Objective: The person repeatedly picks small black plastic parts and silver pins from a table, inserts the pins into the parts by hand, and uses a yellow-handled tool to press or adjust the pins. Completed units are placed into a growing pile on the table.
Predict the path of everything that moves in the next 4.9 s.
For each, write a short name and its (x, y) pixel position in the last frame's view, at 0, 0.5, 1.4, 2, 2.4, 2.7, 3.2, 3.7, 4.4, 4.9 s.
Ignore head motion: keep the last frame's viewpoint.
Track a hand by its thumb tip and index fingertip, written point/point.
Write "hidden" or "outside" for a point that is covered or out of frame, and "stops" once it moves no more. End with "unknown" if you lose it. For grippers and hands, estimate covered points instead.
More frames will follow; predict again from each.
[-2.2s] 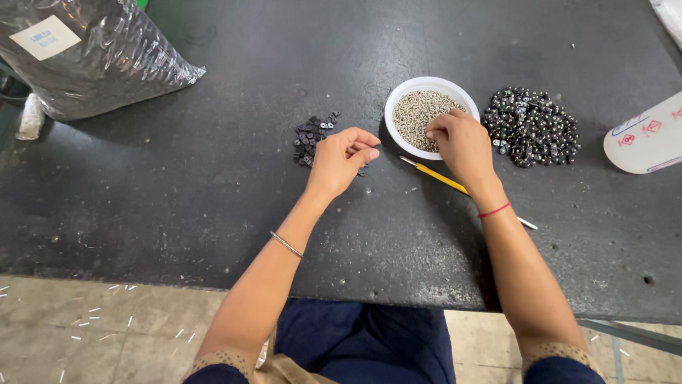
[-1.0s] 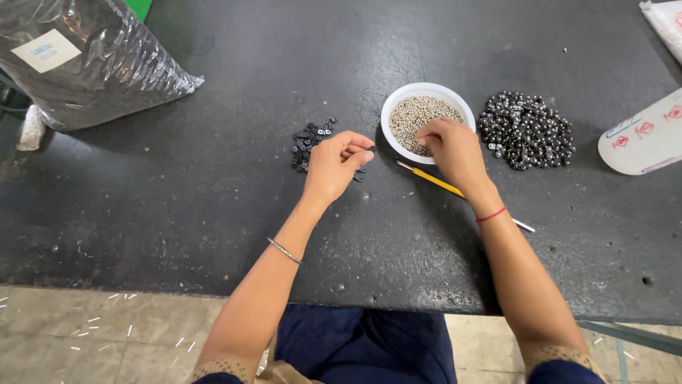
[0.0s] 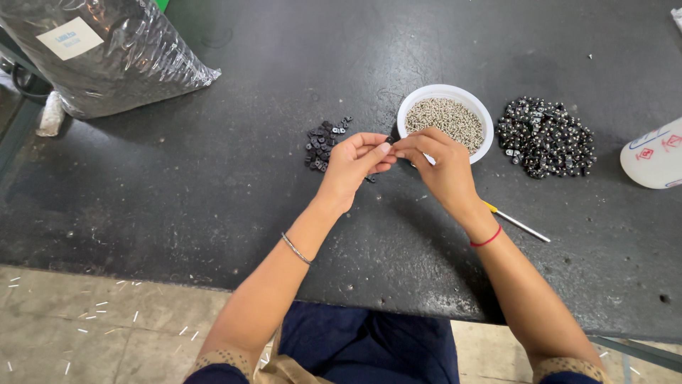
small black plastic part: (389, 141) (394, 144) (397, 156) (382, 133) (384, 137) (392, 138) (398, 147) (401, 153) (443, 120) hidden
tiny silver pin: hidden hidden hidden hidden hidden (440, 130) (401, 148) (402, 153) hidden hidden
left hand: (385, 145)/(388, 141) (391, 149)/(392, 145) (391, 157)/(388, 156) (376, 137)/(374, 133) (383, 141)/(386, 130) (391, 148)/(388, 140) (396, 153)/(394, 149) (397, 158)/(395, 153) (384, 147)/(383, 130) (346, 124)/(345, 117)
right hand: (402, 153)/(399, 145) (404, 148)/(403, 142) (402, 154)/(402, 149) (456, 133)/(457, 122) (447, 143)/(445, 138) (443, 132)/(444, 124) (406, 148)/(408, 144) (407, 154)/(404, 148) (447, 127)/(450, 120) (564, 115)/(562, 108)

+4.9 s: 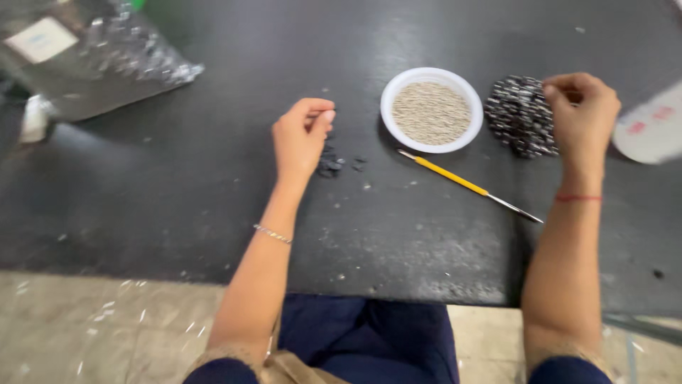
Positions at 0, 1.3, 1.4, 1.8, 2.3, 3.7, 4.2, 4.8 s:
left hand: (328, 113)/(328, 106) (288, 109)/(286, 108) (290, 108)/(288, 107) (301, 107)/(298, 105) (313, 115)/(311, 115) (297, 135)/(301, 126) (376, 146)/(382, 142) (379, 147)/(381, 140)
right hand: (553, 92)/(550, 86) (478, 336)/(470, 346) (462, 299)/(458, 305) (476, 225)/(476, 211) (481, 232)/(480, 217) (460, 93)/(454, 86) (430, 124)/(426, 117) (428, 116)/(427, 112)

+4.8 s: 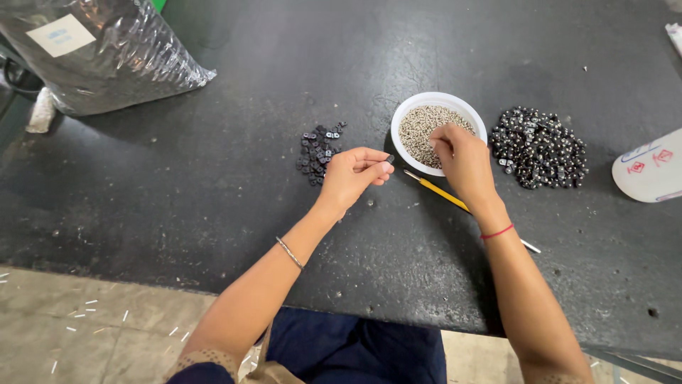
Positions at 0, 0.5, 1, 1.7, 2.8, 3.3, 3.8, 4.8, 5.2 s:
small black plastic part: (390, 159) (391, 155) (391, 157) (394, 164) (373, 139) (370, 139) (367, 142) (394, 154) (395, 155)
tiny silver pin: hidden hidden hidden hidden hidden hidden (417, 141) (396, 156) (398, 158)
left hand: (386, 166)/(388, 159) (385, 162)/(386, 156) (387, 162)/(386, 159) (390, 170)/(389, 167) (372, 144)/(380, 137) (368, 144)/(376, 139) (368, 143)/(375, 141) (385, 158)/(389, 157) (386, 161)/(389, 159)
right hand: (436, 140)/(436, 136) (412, 150)/(407, 146) (399, 155)/(399, 152) (401, 162)/(397, 159) (427, 149)/(431, 143) (431, 142)/(435, 138) (420, 141)/(419, 139) (401, 157)/(404, 153) (401, 158)/(404, 156)

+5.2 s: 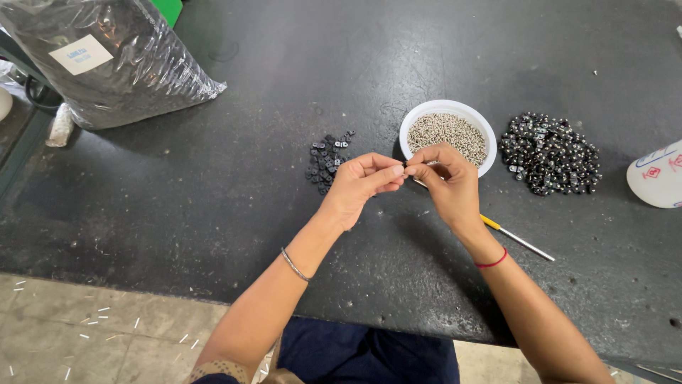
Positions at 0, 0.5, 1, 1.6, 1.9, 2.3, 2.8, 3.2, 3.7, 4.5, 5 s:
yellow-handled metal tool: (488, 221) (488, 221) (488, 221) (488, 221) (488, 221) (449, 199) (429, 189) (433, 192) (433, 193) (434, 193) (448, 207)
small black plastic part: (405, 164) (405, 168) (406, 171) (387, 151) (380, 146) (379, 147) (368, 143) (369, 144) (369, 145) (369, 150) (388, 161)
left hand: (396, 170)/(399, 168) (396, 173)/(398, 170) (401, 177)/(401, 174) (392, 158)/(393, 146) (380, 152)/(383, 142) (377, 151)/(383, 142) (364, 148)/(369, 142) (364, 150)/(368, 143) (365, 150)/(369, 143) (366, 156)/(368, 149) (385, 167)/(386, 160)
right hand: (411, 167)/(414, 165) (410, 171)/(407, 163) (411, 170)/(411, 168) (424, 175)/(422, 167) (448, 184)/(447, 185) (449, 204)/(457, 200) (401, 177)/(403, 166) (401, 176)/(405, 166) (401, 178)/(405, 168) (402, 176)/(405, 169) (419, 182)/(420, 183)

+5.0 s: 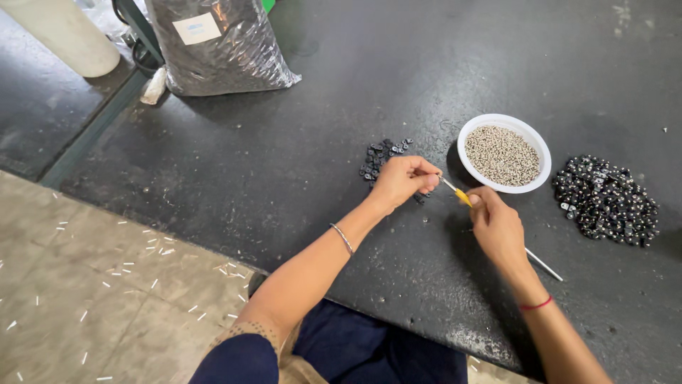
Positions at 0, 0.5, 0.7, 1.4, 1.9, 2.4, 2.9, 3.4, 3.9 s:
yellow-handled metal tool: (498, 226) (507, 227) stops
right hand: (468, 200)/(468, 202) (473, 204)/(469, 202) (461, 210)/(473, 202) (475, 208)/(478, 205) (484, 202)/(480, 202) (483, 203)/(478, 205) (479, 202)/(481, 202) (475, 205)/(481, 203) (473, 208)/(485, 203)

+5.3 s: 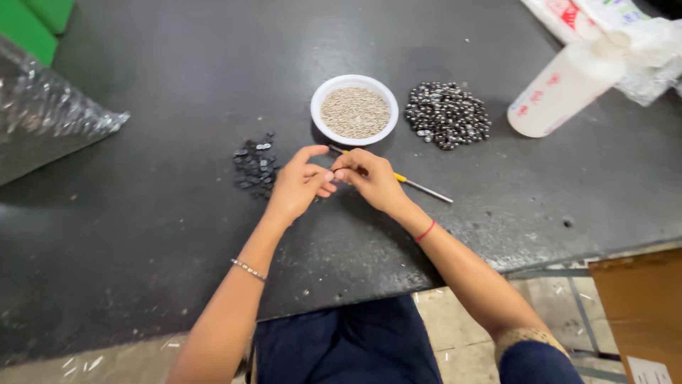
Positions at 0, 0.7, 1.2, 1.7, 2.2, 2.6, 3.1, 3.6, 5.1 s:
small black plastic part: hidden hidden hidden hidden hidden (276, 152) (312, 152) (306, 149) (319, 156)
tiny silver pin: hidden hidden hidden hidden hidden hidden hidden (343, 128) (322, 157)
left hand: (328, 173)/(325, 151) (273, 138)/(268, 123) (234, 134)/(232, 128) (274, 168)/(263, 165) (273, 170)/(264, 168) (279, 159)/(271, 149) (309, 159)/(310, 152) (303, 154)/(303, 147) (314, 161)/(314, 157)
right hand: (338, 172)/(338, 165) (464, 106)/(465, 100) (420, 114)/(420, 111) (339, 135)/(339, 131) (344, 143)/(341, 139) (342, 140)/(338, 136) (353, 131)/(348, 126) (348, 129)/(346, 124) (326, 154)/(323, 151)

